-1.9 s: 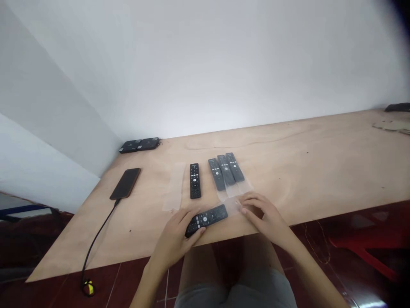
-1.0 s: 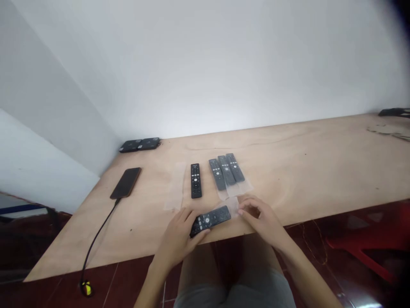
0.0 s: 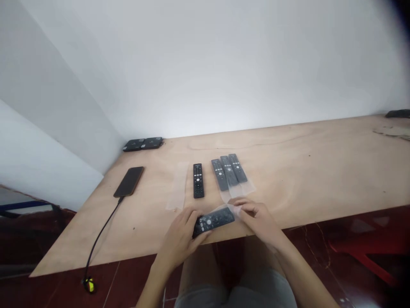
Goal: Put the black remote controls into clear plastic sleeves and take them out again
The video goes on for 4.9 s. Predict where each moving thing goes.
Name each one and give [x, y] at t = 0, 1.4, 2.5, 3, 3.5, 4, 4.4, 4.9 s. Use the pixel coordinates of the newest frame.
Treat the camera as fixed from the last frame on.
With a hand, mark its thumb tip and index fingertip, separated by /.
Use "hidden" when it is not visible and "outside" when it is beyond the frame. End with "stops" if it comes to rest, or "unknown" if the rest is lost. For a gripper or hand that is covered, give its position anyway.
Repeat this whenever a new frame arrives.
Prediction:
black remote control: [213, 221] [259, 212] [215, 192] [210, 179] stops
clear plastic sleeve: [216, 219] [215, 218] [197, 225] [197, 227] [201, 228] [198, 224] [205, 213] [175, 185]
left hand: [207, 230]/[204, 219] [195, 221]/[200, 214] [175, 227]/[180, 216] [178, 230]/[184, 219] [175, 226]/[177, 221] [180, 214]/[176, 200] [194, 211]/[192, 207] [177, 174]/[174, 173]
right hand: [233, 209]/[234, 220] [281, 208]/[276, 204] [223, 205]/[222, 210] [215, 206]/[209, 198] [224, 216]/[226, 218] [213, 218]/[213, 225] [210, 209]/[208, 214] [225, 202]/[221, 202]

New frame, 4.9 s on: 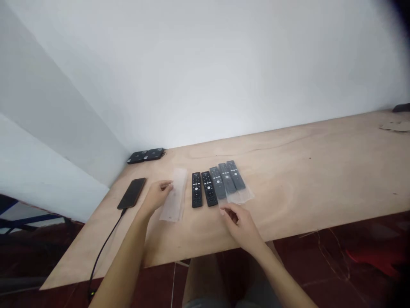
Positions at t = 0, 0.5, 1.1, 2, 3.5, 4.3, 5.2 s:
black remote control: [218, 183] [218, 183] [218, 183] [218, 183] [236, 226] [204, 223] [205, 222]
clear plastic sleeve: [219, 188] [219, 188] [219, 188] [219, 188] [243, 226] [212, 220] [210, 221]
left hand: [176, 184]/[174, 183] [189, 182]/[187, 173] [190, 182]/[187, 173] [201, 207]/[207, 201] [223, 232]/[223, 216] [197, 230]/[202, 216] [198, 230]/[203, 216]
right hand: [222, 211]/[219, 211] [223, 212]/[219, 211] [222, 213]/[218, 212] [214, 217]/[208, 204] [260, 233]/[251, 228] [235, 219]/[231, 219] [224, 217]/[224, 219]

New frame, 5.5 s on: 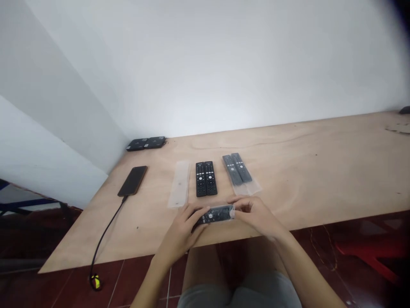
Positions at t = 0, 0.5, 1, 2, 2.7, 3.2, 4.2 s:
black remote control: [212, 215] [252, 210] [265, 207] [257, 212] [225, 184] [220, 177] [219, 175]
clear plastic sleeve: [215, 214] [220, 214] [206, 221] [205, 229] [204, 229] [205, 231] [214, 225]
left hand: [205, 222]/[211, 208] [204, 222]/[210, 209] [187, 221]/[192, 215] [187, 222]/[191, 219] [187, 223]/[191, 219] [188, 225]/[191, 219] [190, 215]/[187, 210]
right hand: [230, 213]/[230, 215] [270, 203]/[273, 211] [287, 208]/[283, 201] [275, 226]/[265, 216] [233, 197]/[232, 195] [227, 198]/[219, 190] [242, 217]/[242, 220]

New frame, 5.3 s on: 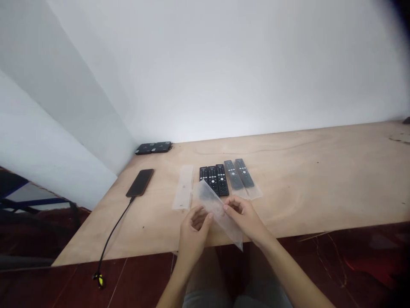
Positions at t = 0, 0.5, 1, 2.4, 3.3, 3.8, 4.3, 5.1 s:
clear plastic sleeve: [218, 211] [181, 197] [181, 188] stops
black remote control: [233, 175] [233, 175] [233, 175] [233, 175] [253, 202] [230, 221] [213, 219] [214, 219]
clear plastic sleeve: [235, 181] [235, 181] [235, 181] [235, 181] [257, 206] [236, 221] [222, 218] [222, 217]
left hand: [210, 214]/[205, 206] [179, 183]/[178, 182] [178, 177]/[177, 176] [198, 191]/[195, 179] [213, 217]/[217, 218] [222, 234]/[224, 211] [205, 227]/[210, 210] [206, 227]/[210, 214]
right hand: [223, 205]/[225, 209] [231, 206]/[228, 204] [229, 208]/[225, 207] [230, 207]/[224, 208] [259, 214]/[258, 214] [249, 230]/[239, 223] [255, 212]/[252, 213] [245, 210]/[245, 208]

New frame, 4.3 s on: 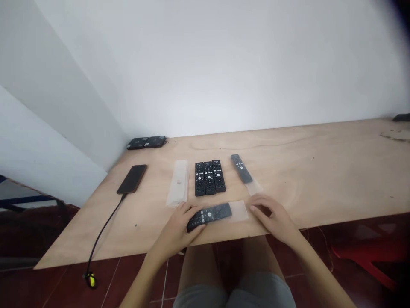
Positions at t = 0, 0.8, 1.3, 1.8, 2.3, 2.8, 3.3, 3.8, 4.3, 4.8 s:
black remote control: [209, 216] [210, 215] [210, 216] [211, 214] [211, 212] [219, 214] [273, 208] [258, 205] [244, 192] [226, 170]
right hand: [252, 207]/[249, 209] [241, 206]/[242, 204] [246, 211]/[244, 213] [237, 207]/[235, 212] [228, 206]/[230, 210] [239, 211]/[239, 214] [296, 205]/[298, 202] [273, 214]/[276, 215] [253, 208]/[246, 206] [236, 188]/[229, 182]

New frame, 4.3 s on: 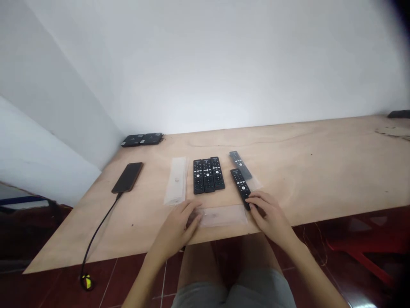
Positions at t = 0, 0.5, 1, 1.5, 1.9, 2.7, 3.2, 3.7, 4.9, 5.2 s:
black remote control: [243, 189] [224, 168] [227, 169] stops
clear plastic sleeve: [219, 216] [217, 216] [217, 216] [224, 215] [223, 216] [207, 225] [206, 186] [176, 180] stops
left hand: [199, 216]/[202, 207] [199, 217]/[203, 208] [196, 214]/[198, 211] [201, 222]/[215, 210] [197, 235]/[205, 212] [176, 223]/[179, 220] [193, 191]/[189, 184] [176, 173]/[171, 169] [190, 169]/[184, 161] [184, 166]/[182, 159]
right hand: [252, 205]/[245, 203] [235, 186]/[227, 180] [240, 215]/[234, 216] [248, 216]/[240, 213] [253, 215]/[248, 208] [240, 227]/[234, 230] [215, 195]/[209, 200] [218, 201]/[213, 201] [217, 203]/[212, 206] [218, 203]/[213, 206]

